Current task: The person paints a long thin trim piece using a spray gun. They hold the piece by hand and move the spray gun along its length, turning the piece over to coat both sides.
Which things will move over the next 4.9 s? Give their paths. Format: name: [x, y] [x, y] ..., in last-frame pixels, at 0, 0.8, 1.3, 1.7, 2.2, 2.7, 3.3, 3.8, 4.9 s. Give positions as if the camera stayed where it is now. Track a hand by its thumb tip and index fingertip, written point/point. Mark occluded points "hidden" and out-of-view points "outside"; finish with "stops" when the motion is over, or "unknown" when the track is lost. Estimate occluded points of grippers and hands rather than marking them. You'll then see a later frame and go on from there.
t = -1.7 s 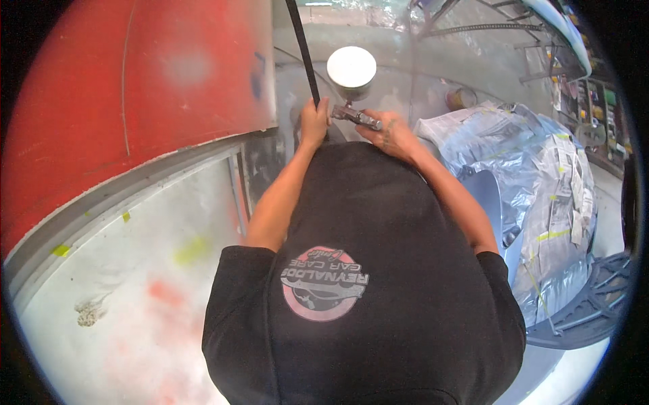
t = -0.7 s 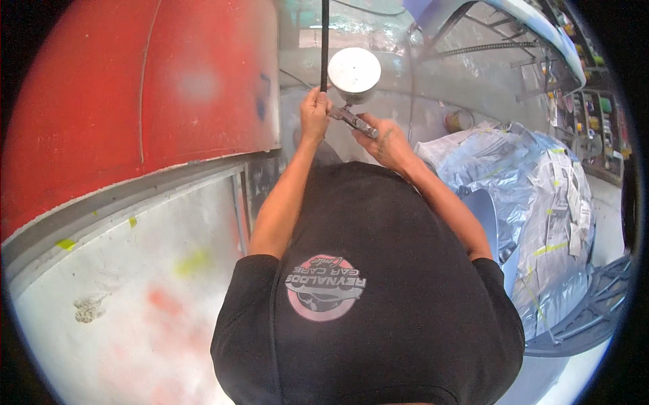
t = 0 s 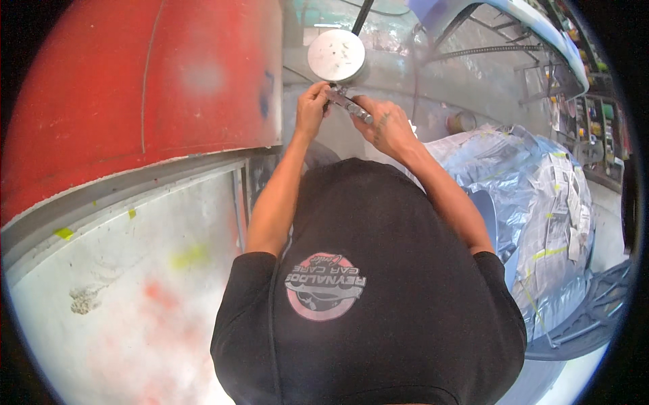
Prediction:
spray gun with white-lidded cup: [341, 85] [335, 103] [346, 88] [341, 97] [338, 85] [340, 78] [350, 73] [356, 101] [329, 179]
long black trim strip: [358, 27] [343, 37] [327, 25] [315, 26] outside outside [301, 13] [309, 70] [314, 233]
left hand: [327, 87]/[334, 91] [330, 79]/[330, 69] [324, 78]/[324, 70] [318, 73]/[319, 64] [315, 86]/[315, 85] [309, 64]/[309, 66] [307, 62]/[305, 56] [303, 134]/[296, 123] [319, 260]/[308, 256]
right hand: [357, 118]/[356, 102] [354, 134]/[351, 120] [356, 125]/[356, 111] [352, 133]/[352, 121] [351, 123]/[349, 106] [352, 122]/[348, 103] [353, 115]/[351, 93] [350, 139]/[349, 111] [353, 205]/[353, 195]

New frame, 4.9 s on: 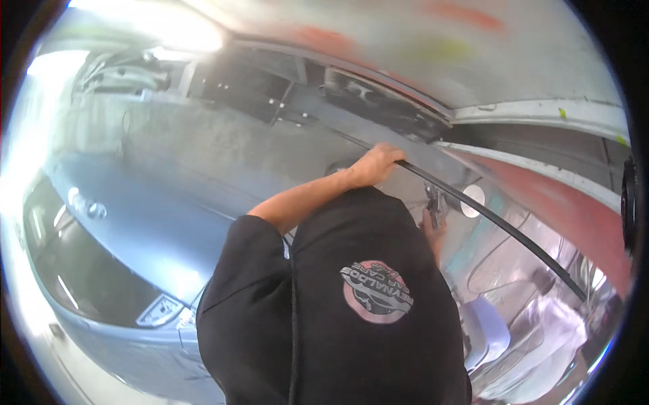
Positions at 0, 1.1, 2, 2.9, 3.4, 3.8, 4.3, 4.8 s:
spray gun with white-lidded cup: [452, 202] [337, 113] [287, 98] [275, 107] [271, 111] [275, 115] [271, 125] [288, 157]
long black trim strip: [431, 179] [163, 95] [143, 98] [143, 96] [142, 93] [140, 94] [140, 98] hidden
left hand: [396, 168]/[403, 160] [176, 99]/[175, 100] [133, 94]/[134, 97] [133, 94]/[134, 96] [135, 91]/[135, 96] [136, 89]/[131, 94] [162, 134]/[164, 137] [254, 116]/[255, 118]
right hand: [425, 212]/[427, 212] [323, 136]/[326, 122] [277, 121]/[284, 107] [265, 126]/[279, 118] [259, 129]/[273, 120] [266, 134]/[276, 124] [261, 141]/[270, 131] [278, 165]/[286, 159]

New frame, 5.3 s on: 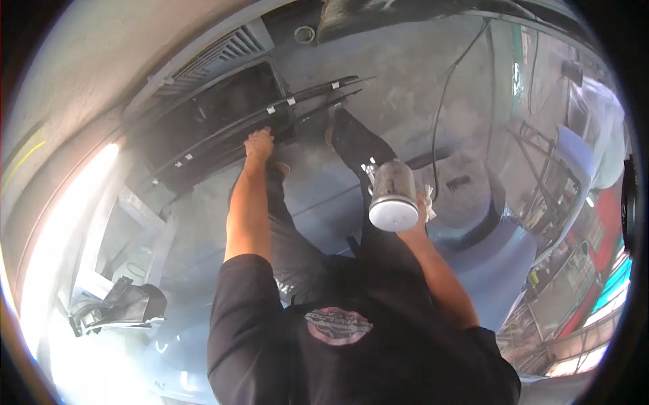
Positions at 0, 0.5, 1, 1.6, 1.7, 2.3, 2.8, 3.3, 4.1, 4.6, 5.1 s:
spray gun with white-lidded cup: [393, 197] [428, 174] [473, 180] [503, 201] [522, 203] [569, 188] [597, 182] [604, 172] [610, 173] stops
black trim strip with white clips: [270, 130] [313, 146] [409, 256] [507, 209] [535, 186] [561, 147] [577, 136] [581, 132] [583, 135] [582, 136] [580, 130]
left hand: [272, 139]/[268, 130] [311, 157]/[307, 143] [366, 264]/[344, 258] [475, 240]/[467, 209] [515, 215]/[495, 190] [559, 154]/[555, 145] [577, 137]/[578, 128] [577, 132]/[581, 129] [583, 139]/[580, 130] [582, 139]/[580, 130] [578, 127]/[580, 126]
right hand: [386, 207]/[390, 193] [415, 200]/[417, 183] [439, 200]/[447, 174] [479, 230]/[483, 205] [498, 229]/[507, 205] [555, 209]/[558, 193] [588, 196]/[588, 186] [597, 186]/[595, 177] [602, 186]/[603, 178] [597, 182]/[597, 174] [602, 184]/[599, 174]

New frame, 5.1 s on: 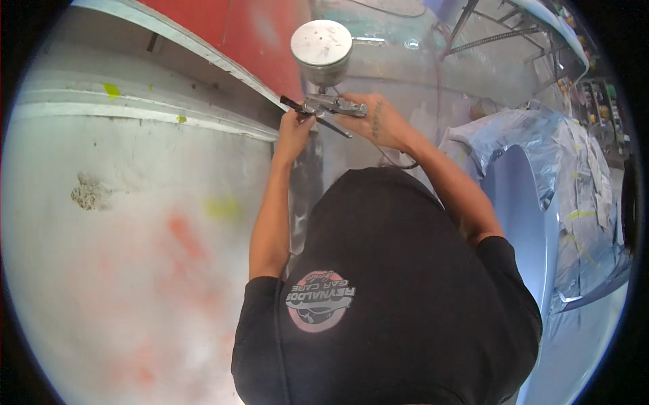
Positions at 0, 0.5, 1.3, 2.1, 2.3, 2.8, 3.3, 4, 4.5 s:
spray gun with white-lidded cup: [326, 78] [316, 83] [325, 87] [325, 86] [326, 89] [336, 88] [340, 81] [362, 82] [370, 89]
black trim strip with white clips: [316, 118] [302, 116] [306, 115] [316, 109] [313, 106] [308, 97] [315, 84] [332, 76] [335, 71]
left hand: [315, 117]/[315, 107] [316, 119]/[315, 111] [310, 118]/[312, 108] [309, 96]/[312, 94] [306, 89]/[307, 86] [291, 62]/[294, 65] [293, 30]/[296, 37] outside outside
right hand: [341, 118]/[341, 106] [335, 122]/[330, 107] [345, 122]/[340, 108] [347, 118]/[341, 103] [349, 120]/[344, 106] [353, 120]/[350, 107] [356, 113]/[354, 99] [373, 114]/[371, 101] [380, 121]/[378, 107]

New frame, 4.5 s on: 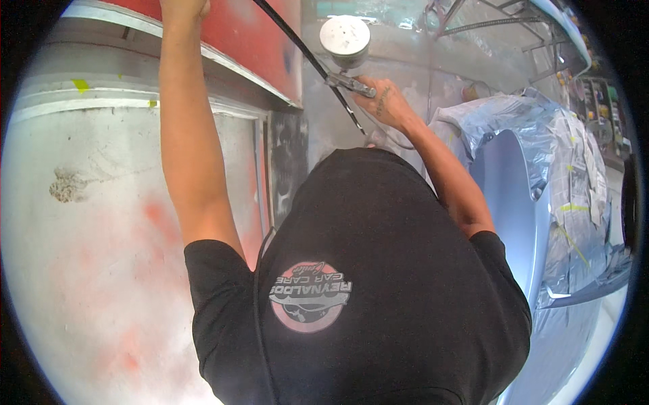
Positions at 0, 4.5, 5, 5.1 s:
spray gun with white-lidded cup: [347, 63] [386, 123] stops
right hand: [356, 96]/[356, 82] [390, 152]/[389, 138] stops

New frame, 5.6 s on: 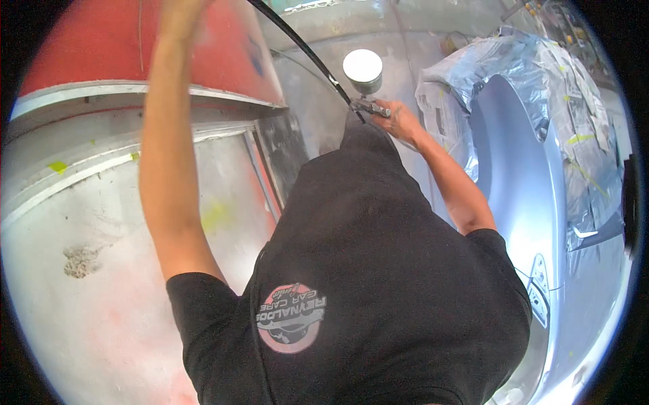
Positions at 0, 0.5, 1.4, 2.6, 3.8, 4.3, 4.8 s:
spray gun with white-lidded cup: [365, 88] [363, 84] [366, 99] [341, 81] [343, 60] [334, 62] [326, 53]
black trim strip with white clips: [286, 29] [291, 30] [295, 37] outside outside outside outside
left hand: outside [330, 64]/[324, 60] [327, 61]/[317, 59] [326, 66]/[321, 61] [324, 66]/[322, 56] [318, 57]/[312, 41] [297, 41]/[294, 33]
right hand: [376, 118]/[374, 106] [373, 116]/[371, 103] [372, 130]/[370, 116] [358, 125]/[352, 104] [356, 108]/[355, 86] [349, 111]/[346, 88] [346, 106]/[342, 82]

